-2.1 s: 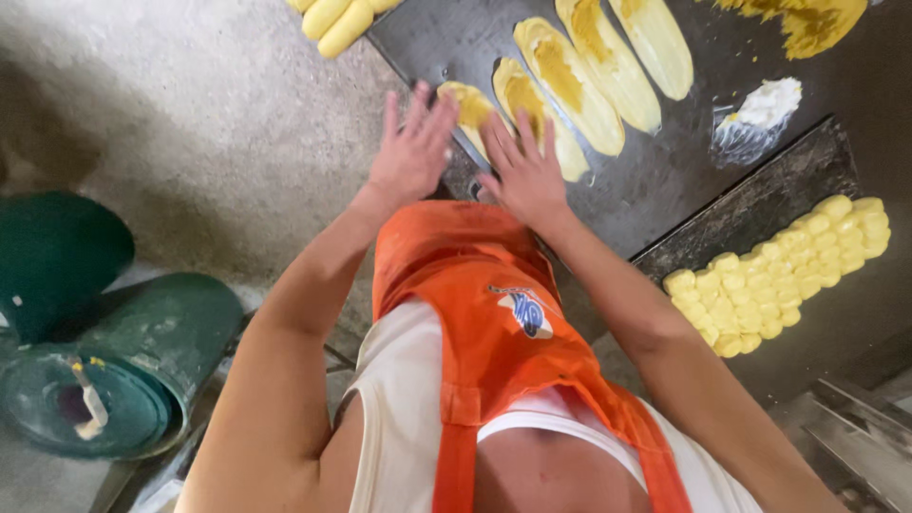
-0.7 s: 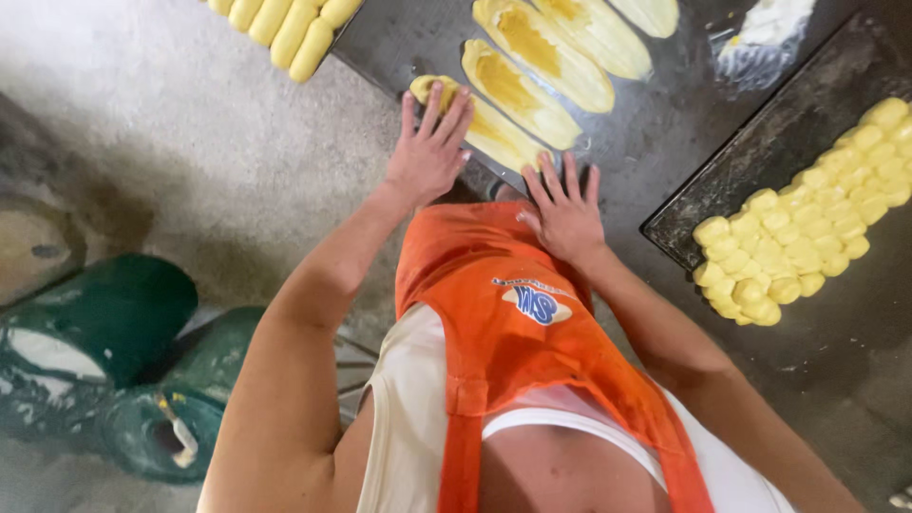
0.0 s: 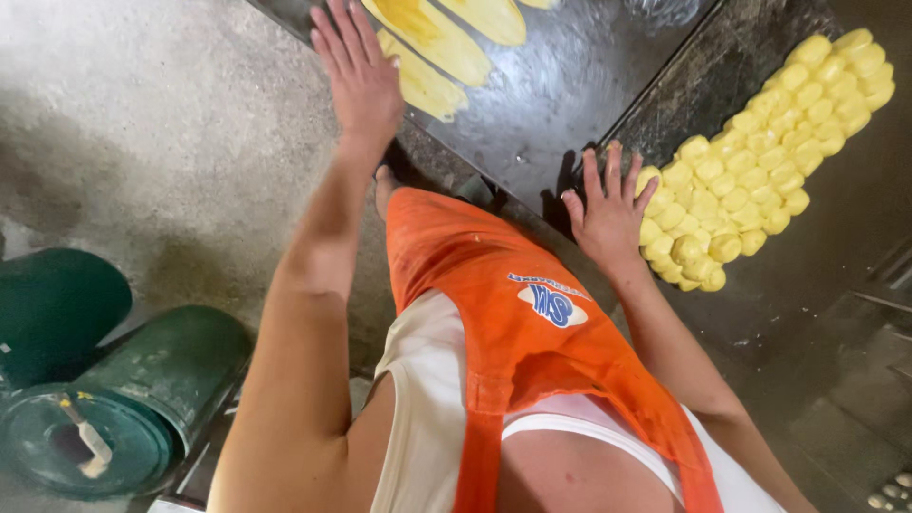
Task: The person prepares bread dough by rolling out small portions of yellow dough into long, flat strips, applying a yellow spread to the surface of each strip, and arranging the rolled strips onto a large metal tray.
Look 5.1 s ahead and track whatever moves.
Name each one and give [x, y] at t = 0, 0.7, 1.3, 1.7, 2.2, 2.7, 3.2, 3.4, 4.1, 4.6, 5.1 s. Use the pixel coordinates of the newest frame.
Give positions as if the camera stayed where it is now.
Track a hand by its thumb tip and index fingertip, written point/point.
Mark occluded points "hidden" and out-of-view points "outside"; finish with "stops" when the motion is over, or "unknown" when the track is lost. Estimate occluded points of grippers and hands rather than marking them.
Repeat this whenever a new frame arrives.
yellow dough strip with filling: [413, 78] [425, 74] [374, 94] outside outside hidden hidden hidden hidden hidden hidden
yellow dough strip with filling: [432, 36] [432, 36] [432, 36] [432, 36] [432, 36] [367, 62] [395, 77] [442, 99] outside hidden hidden
yellow dough strip with filling: [484, 14] [484, 14] [484, 14] [484, 14] [484, 14] [484, 14] [484, 14] [484, 14] [484, 14] [403, 31] outside
left hand: [404, 58]/[365, 10] [437, 82]/[415, 32] [367, 92]/[373, 76] [157, 7]/outside [344, 56]/outside [359, 39]/outside [419, 107]/[384, 57] [436, 122]/[431, 75] outside [400, 17]/outside [463, 79]/[436, 19]
right hand: [564, 196]/[588, 153] [776, 145]/[760, 150] [561, 148]/[603, 104] [509, 150]/[548, 106] [515, 158]/[547, 108] [546, 158]/[578, 103] [548, 156]/[577, 103] [540, 161]/[566, 109] [534, 151]/[571, 93] [551, 156]/[586, 98] [584, 157]/[618, 101]

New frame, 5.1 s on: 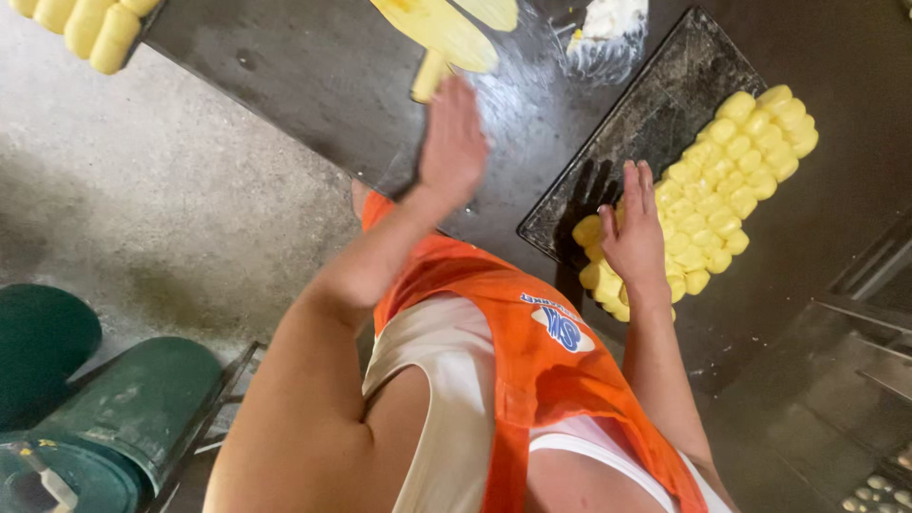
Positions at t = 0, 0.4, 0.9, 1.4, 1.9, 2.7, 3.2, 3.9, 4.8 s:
yellow dough strip with filling: [429, 77] [470, 95] [518, 117] [226, 23] hidden hidden hidden hidden hidden
yellow dough strip with filling: [442, 29] [442, 29] [442, 29] [442, 29] [442, 29] [456, 43] [344, 15] outside hidden
yellow dough strip with filling: [492, 11] [492, 11] [492, 11] [492, 11] [492, 11] [492, 11] [492, 11] [492, 11] outside
left hand: [490, 139]/[469, 89] [472, 105]/[449, 58] [498, 123]/[486, 86] [303, 32]/[291, 16] outside [506, 73]/[489, 21] [542, 98]/[530, 43] outside [558, 82]/[548, 25]
right hand: [601, 209]/[632, 163] [606, 211]/[638, 165] [593, 217]/[625, 173] [520, 191]/[532, 150] [510, 186]/[524, 147] [606, 198]/[621, 164] [604, 203]/[621, 168] [488, 180]/[490, 140] [597, 220]/[615, 183]

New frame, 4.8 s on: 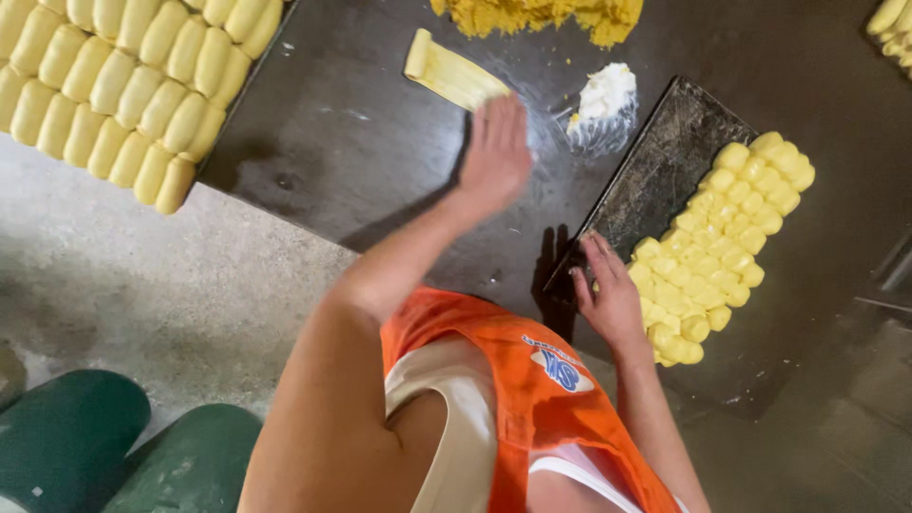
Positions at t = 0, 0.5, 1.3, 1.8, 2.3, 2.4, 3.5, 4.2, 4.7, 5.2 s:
yellow dough strip with filling: [453, 76] [416, 61] [497, 123] [229, 103] [80, 102] [78, 98] hidden hidden hidden hidden
plain yellow dough piece: hidden hidden hidden hidden hidden hidden [657, 197] [520, 131] [509, 136] [504, 148]
left hand: [521, 147]/[503, 102] [465, 83]/[452, 38] [489, 132]/[490, 97] [262, 107]/[250, 75] [122, 112]/[88, 84] [107, 112]/[78, 88] [692, 216]/[687, 207] [581, 145]/[578, 133] [521, 135]/[517, 128] [515, 125]/[513, 116]
right hand: [575, 268]/[585, 233] [594, 266]/[608, 230] [564, 279]/[580, 246] [476, 256]/[476, 222] [460, 245]/[460, 210] [472, 252]/[474, 219] [730, 300]/[732, 290] [647, 194]/[677, 167] [529, 178]/[566, 145] [491, 174]/[547, 145]

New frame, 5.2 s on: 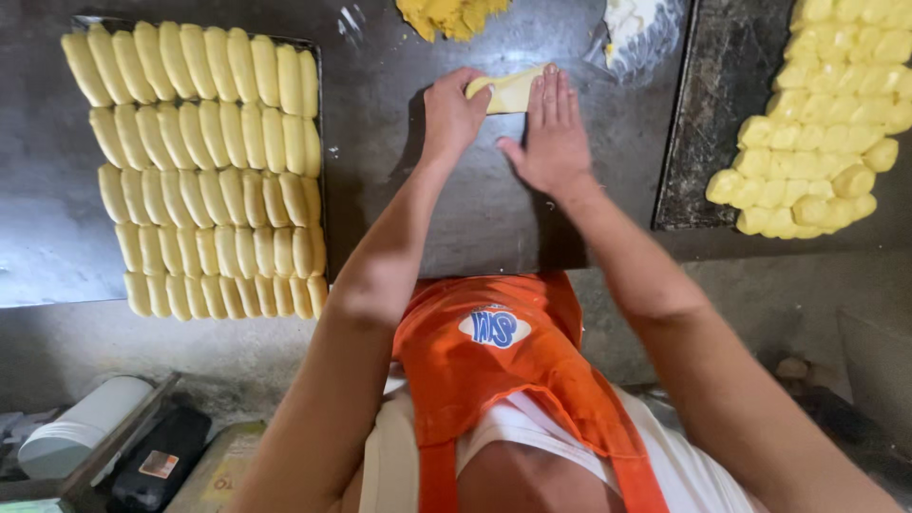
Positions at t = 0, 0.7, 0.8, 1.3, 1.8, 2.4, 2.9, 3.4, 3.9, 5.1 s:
plain yellow dough piece: [509, 91] [479, 80] [463, 78] [451, 69] stops
plain yellow dough piece: hidden hidden hidden hidden [735, 40] [479, 108] [469, 123] [476, 120] [459, 113] [424, 100]
left hand: [487, 81]/[481, 71] [382, 71]/[363, 67] [379, 76]/[364, 78] outside [774, 22]/[758, 17] [494, 113]/[486, 95] [456, 119]/[459, 112] [434, 129]/[428, 120] [381, 103]/[370, 90] [665, 184]/[656, 144]
right hand: [491, 143]/[532, 75] [414, 148]/[429, 72] [470, 138]/[496, 64] [772, 123]/[832, 97] [779, 136]/[835, 116] [615, 52]/outside [459, 176]/[482, 124] [425, 180]/[459, 109] [502, 160]/[535, 101] [772, 103]/[777, 79]

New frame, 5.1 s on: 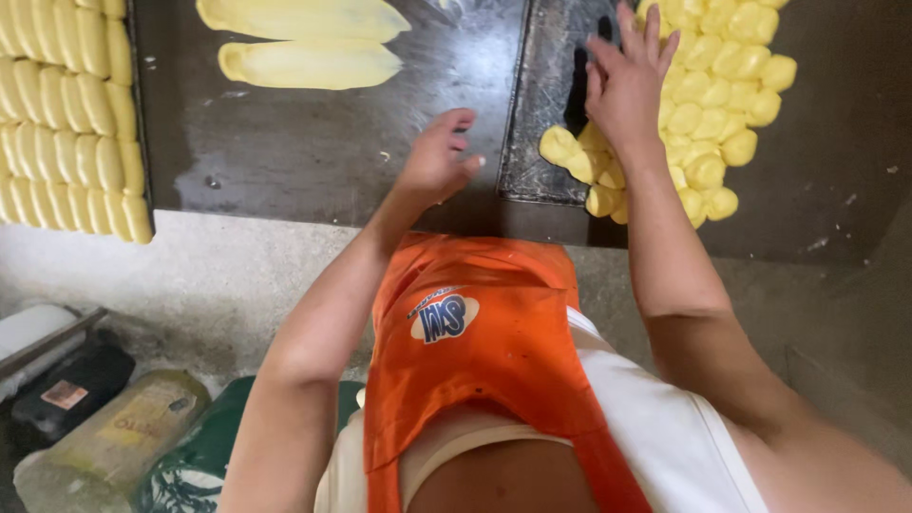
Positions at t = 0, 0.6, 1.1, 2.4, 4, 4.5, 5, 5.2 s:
plain yellow dough piece: [560, 147] [348, 84] [210, 161] [239, 108] [221, 97] stops
plain yellow dough piece: hidden hidden hidden hidden [372, 44] [216, 145] [273, 127] [277, 118]
left hand: [480, 157]/[471, 114] [342, 93]/[337, 66] [208, 160]/[193, 140] [206, 110]/[200, 95] [358, 52]/[355, 36] [203, 150]/[191, 132] [238, 119]/[234, 109] [226, 117]/[219, 102]
right hand: [590, 67]/[592, 40] [562, 138]/[560, 114] outside [232, 170]/[253, 96] [561, 92]/[593, 46] outside [225, 182]/[243, 127] [213, 194]/[231, 127]

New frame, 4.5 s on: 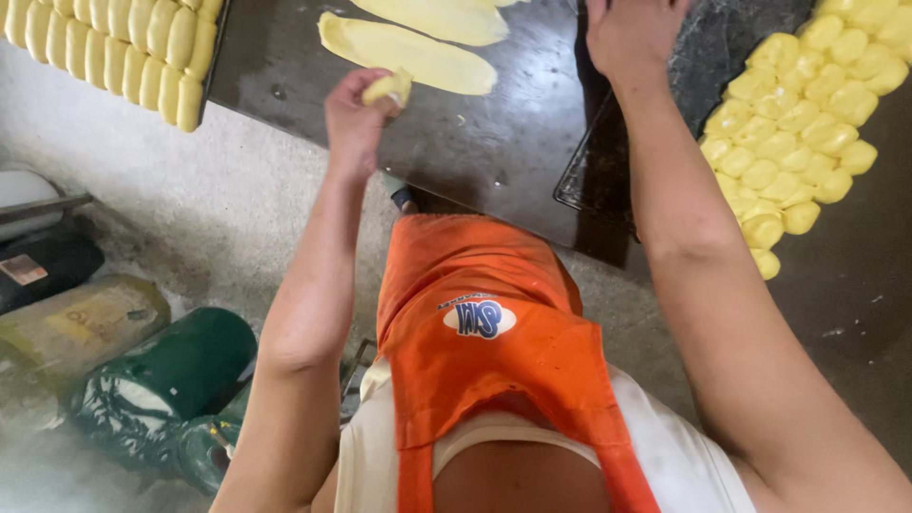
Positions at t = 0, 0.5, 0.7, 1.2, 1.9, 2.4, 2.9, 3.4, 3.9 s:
plain yellow dough piece: [388, 91] [438, 92] [451, 86] [415, 69] [394, 100] stops
plain yellow dough piece: hidden hidden hidden hidden hidden [544, 70] [380, 139] [434, 128] [458, 133]
left hand: [394, 97]/[389, 74] [421, 74]/[418, 62] [421, 71]/[418, 52] [323, 46]/[303, 30] [655, 144]/[677, 93] [576, 87]/[582, 65] [370, 141]/[366, 122] [396, 106]/[391, 97] [361, 108]/[362, 94]
right hand: outside [401, 137]/[438, 89] [370, 140]/[420, 82] [303, 110]/[339, 37] [719, 191]/[752, 171] [717, 176]/[760, 144] [563, 15]/outside [384, 165]/[414, 115] [345, 171]/[391, 110]

